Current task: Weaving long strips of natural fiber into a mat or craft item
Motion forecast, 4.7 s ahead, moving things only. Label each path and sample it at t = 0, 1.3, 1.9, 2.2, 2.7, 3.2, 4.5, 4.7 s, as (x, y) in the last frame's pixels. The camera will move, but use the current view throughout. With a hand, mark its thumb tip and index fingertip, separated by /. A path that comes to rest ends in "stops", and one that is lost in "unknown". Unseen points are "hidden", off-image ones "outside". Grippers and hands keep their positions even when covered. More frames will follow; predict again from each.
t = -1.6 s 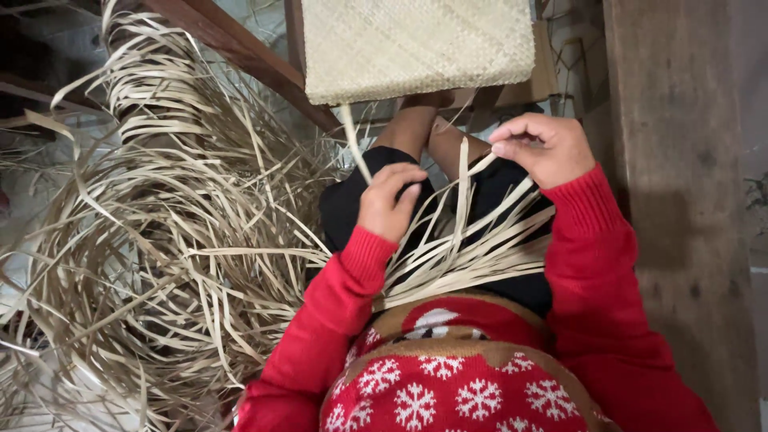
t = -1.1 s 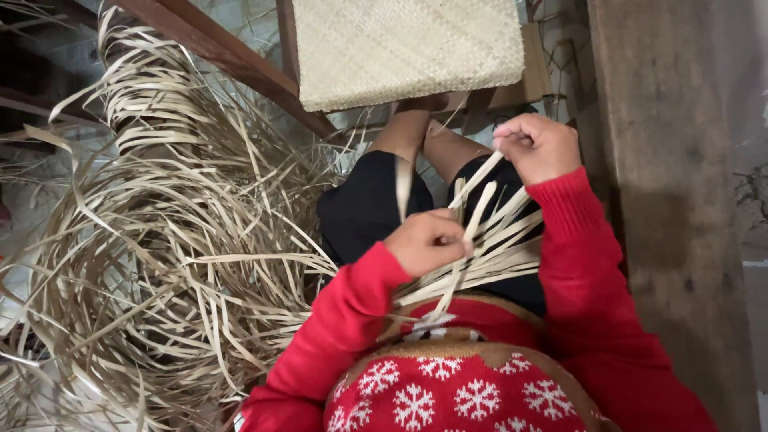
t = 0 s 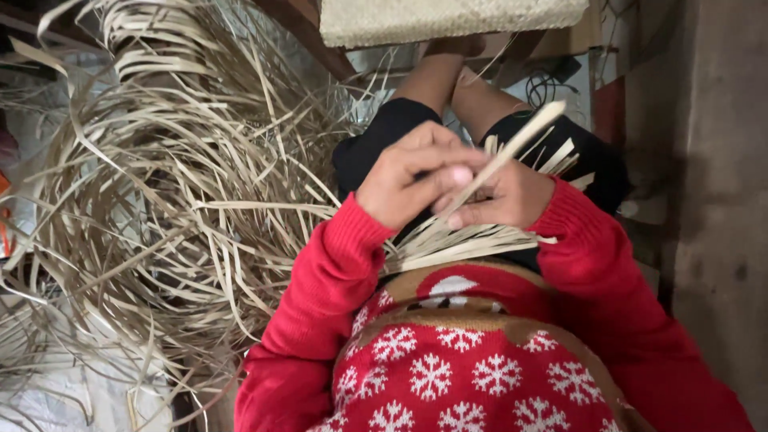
pale dried fiber strip: (490, 170) (431, 182) (503, 135) (480, 151) (403, 158) (393, 152) (392, 203) (374, 202)
left hand: (462, 173)/(473, 155) (291, 178)/(293, 177) (363, 210)/(355, 192) (420, 155)/(422, 137) (395, 91)/(412, 78) (403, 130)/(406, 125) (392, 205)/(399, 201) (375, 198)/(379, 196)
right hand: (457, 226)/(445, 204) (417, 206)/(411, 192) (454, 161)/(452, 160) (453, 164)/(454, 173) (423, 226)/(424, 225) (402, 243)/(393, 209) (385, 218)/(390, 197) (404, 199)/(400, 186)

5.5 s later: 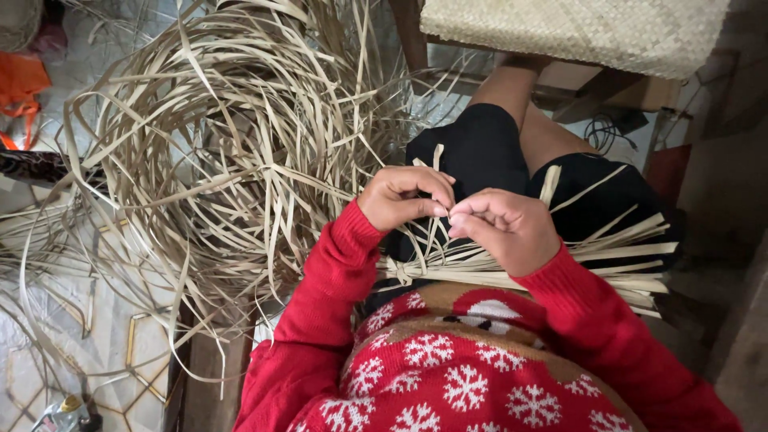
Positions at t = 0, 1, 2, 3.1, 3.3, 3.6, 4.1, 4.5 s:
pale dried fiber strip: (442, 214) (445, 228) (450, 229) (449, 198) (458, 198) (459, 219) stops
left hand: (449, 212)/(452, 204) (454, 228)/(447, 229) (461, 230)/(457, 228) (456, 217)/(447, 205) (458, 224)/(454, 216) stops
right hand: (454, 221)/(454, 216) (458, 237)/(456, 228) (461, 240)/(461, 232) (457, 214)/(451, 200) (455, 216)/(458, 202) (454, 208)/(460, 200) (459, 198)/(462, 193) (465, 194)/(467, 190)

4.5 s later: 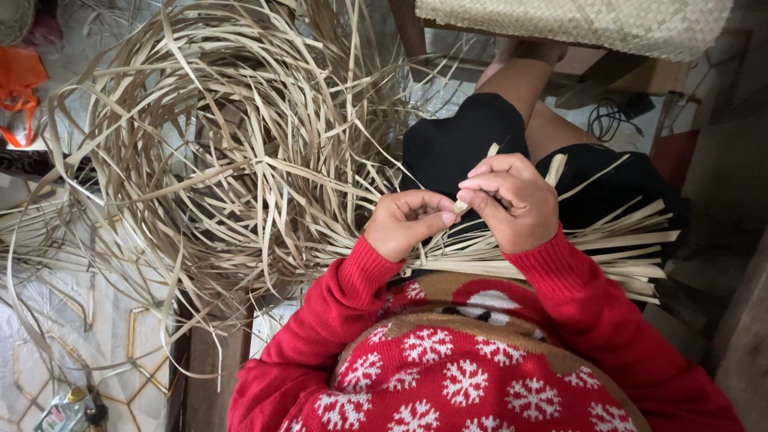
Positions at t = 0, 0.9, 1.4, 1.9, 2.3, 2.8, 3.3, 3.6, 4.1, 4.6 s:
pale dried fiber strip: (461, 206) (454, 192) (454, 197) (452, 203) (452, 194) (453, 198) (448, 200) (449, 204) (452, 207) (446, 201)
right hand: (462, 186)/(464, 182) (461, 201)/(460, 198) (463, 209)/(462, 206) (464, 213)/(463, 214) (457, 208)/(459, 210) (464, 211)/(463, 206) (460, 212)/(458, 211) (462, 208)/(458, 212) (465, 213)/(464, 217) (454, 206)/(454, 207)

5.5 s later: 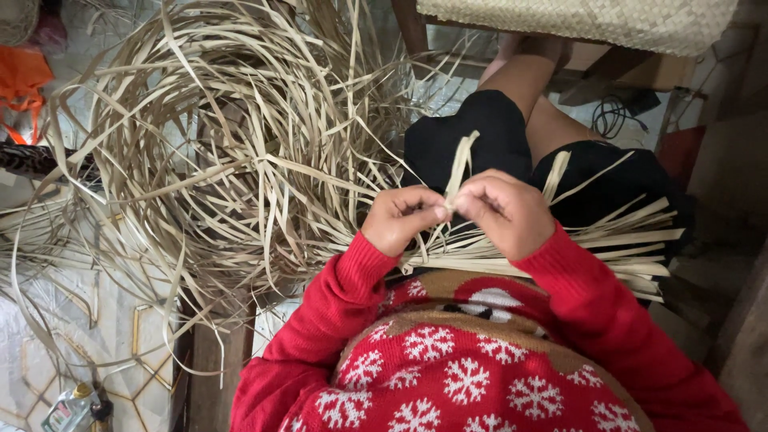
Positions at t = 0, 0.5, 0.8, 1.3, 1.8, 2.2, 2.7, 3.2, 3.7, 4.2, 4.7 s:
right hand: (456, 206)/(459, 208) (470, 200)/(468, 200) (466, 202)/(464, 194) (458, 208)/(458, 201) (463, 212)/(462, 212) (461, 209)/(460, 207) (459, 213)/(458, 210) (459, 209)/(458, 208) (459, 208)/(458, 208) (465, 207)/(466, 210) (469, 205)/(468, 192)

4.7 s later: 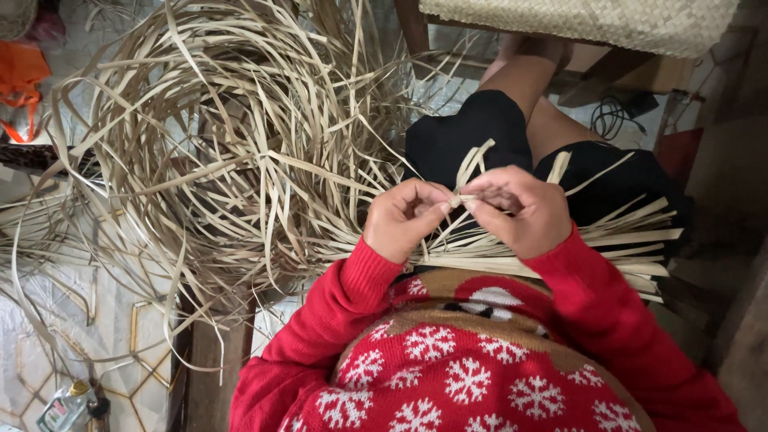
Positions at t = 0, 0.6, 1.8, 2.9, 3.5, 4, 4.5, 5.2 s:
left hand: (450, 210)/(447, 202) (454, 211)/(455, 209) (455, 218)/(456, 218) (457, 220)/(460, 219) (455, 219)/(455, 213) stops
right hand: (471, 203)/(471, 191) (463, 208)/(458, 205) (463, 212)/(459, 212) (468, 213)/(460, 212) (461, 209)/(457, 206) (460, 207)/(454, 204) (456, 210)/(454, 207) (472, 203)/(469, 207)

